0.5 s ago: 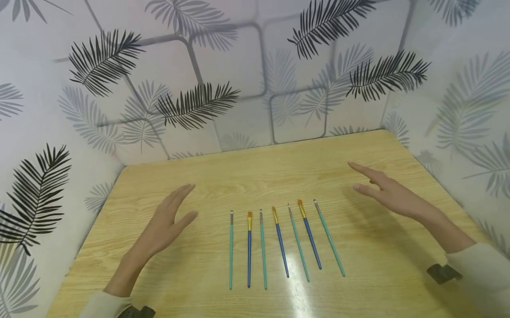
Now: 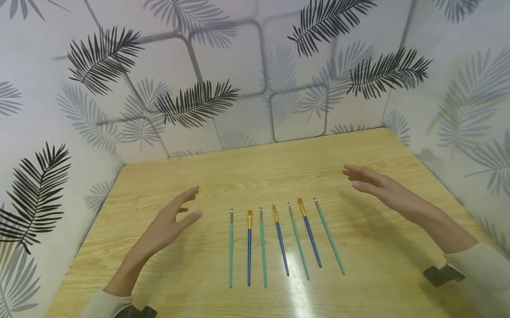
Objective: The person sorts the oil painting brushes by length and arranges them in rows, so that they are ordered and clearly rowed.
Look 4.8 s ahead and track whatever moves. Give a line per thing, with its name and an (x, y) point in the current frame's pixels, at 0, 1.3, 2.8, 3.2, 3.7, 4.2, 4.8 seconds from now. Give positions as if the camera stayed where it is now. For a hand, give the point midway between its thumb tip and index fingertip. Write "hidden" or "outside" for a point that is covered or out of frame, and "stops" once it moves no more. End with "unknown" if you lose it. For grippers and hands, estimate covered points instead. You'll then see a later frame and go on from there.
left hand: (204, 197) (210, 200) (232, 214) (235, 216) (238, 219) (245, 225) (249, 228)
right hand: (345, 173) (340, 178) (321, 195) (317, 199) (313, 203) (309, 210) (305, 217)

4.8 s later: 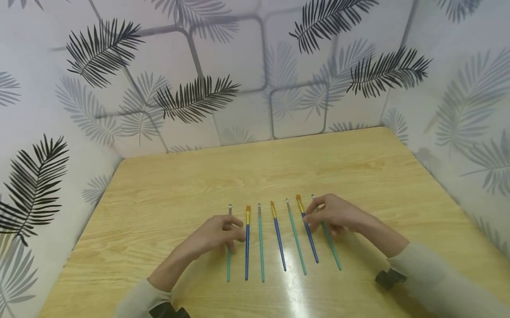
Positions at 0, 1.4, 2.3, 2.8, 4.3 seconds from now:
blue flat paintbrush with gold ferrule: (247, 243) (247, 243) (249, 244) (248, 244) (241, 223)
blue flat paintbrush with gold ferrule: (308, 229) (308, 229) (305, 228) (306, 227) (300, 214)
left hand: (247, 224) (252, 226) (253, 224) (251, 224) (245, 208)
right hand: (303, 214) (302, 216) (301, 219) (305, 217) (293, 201)

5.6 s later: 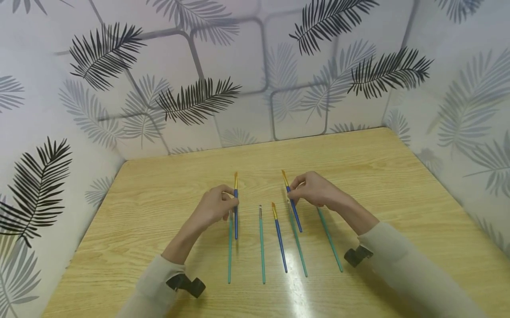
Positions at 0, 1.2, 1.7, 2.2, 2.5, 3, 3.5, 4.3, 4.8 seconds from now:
blue flat paintbrush with gold ferrule: (236, 207) (235, 195) (236, 190) (236, 185) (236, 183) (235, 180) (234, 180) (238, 182) (237, 182)
blue flat paintbrush with gold ferrule: (292, 201) (283, 191) (277, 186) (273, 182) (272, 181) (267, 181) (260, 180) (253, 183) (250, 183)
left hand: (239, 195) (238, 186) (239, 182) (239, 178) (239, 175) (239, 172) (237, 172) (240, 176) (241, 176)
right hand: (288, 192) (281, 183) (274, 179) (271, 175) (270, 174) (266, 175) (259, 173) (254, 176) (251, 176)

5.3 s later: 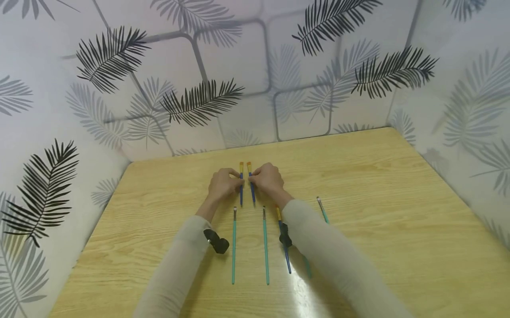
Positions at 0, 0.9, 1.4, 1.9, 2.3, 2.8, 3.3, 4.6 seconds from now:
left hand: (244, 177) (243, 178) (244, 178) (243, 177) (239, 175) (236, 174) (242, 175) (247, 187)
right hand: (253, 177) (251, 179) (252, 178) (253, 180) (259, 170) (261, 166) (265, 167) (276, 175)

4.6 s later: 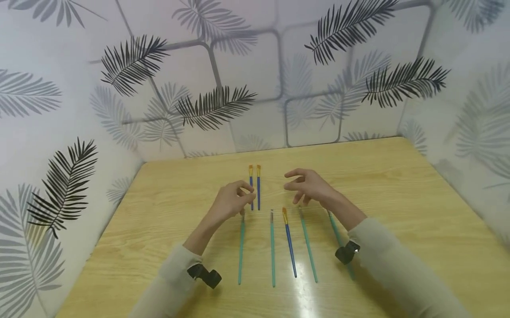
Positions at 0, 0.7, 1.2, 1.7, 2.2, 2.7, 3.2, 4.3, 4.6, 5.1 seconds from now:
left hand: (256, 190) (261, 208) (268, 219) (267, 228) (265, 239) (266, 239) (267, 237) (265, 237) stops
right hand: (284, 180) (287, 194) (286, 205) (283, 212) (280, 217) (279, 222) (282, 226) (285, 235) stops

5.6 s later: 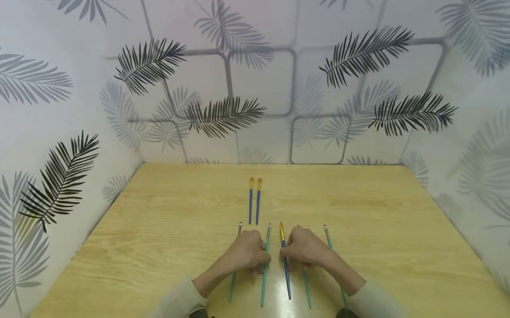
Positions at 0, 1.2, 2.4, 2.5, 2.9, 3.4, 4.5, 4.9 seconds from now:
long teal paintbrush: (266, 265) (257, 263) (246, 262) stops
blue round-tipped paintbrush with gold ferrule: (285, 260) (287, 248) (289, 239) (289, 239) (289, 237) (289, 234) (286, 215) (285, 209)
left hand: (262, 252) (255, 251) (248, 252) (247, 252) (244, 250) (242, 249) (273, 248) (285, 256)
right hand: (285, 252) (284, 235) (285, 227) (286, 227) (285, 225) (285, 223) (284, 204) (282, 198)

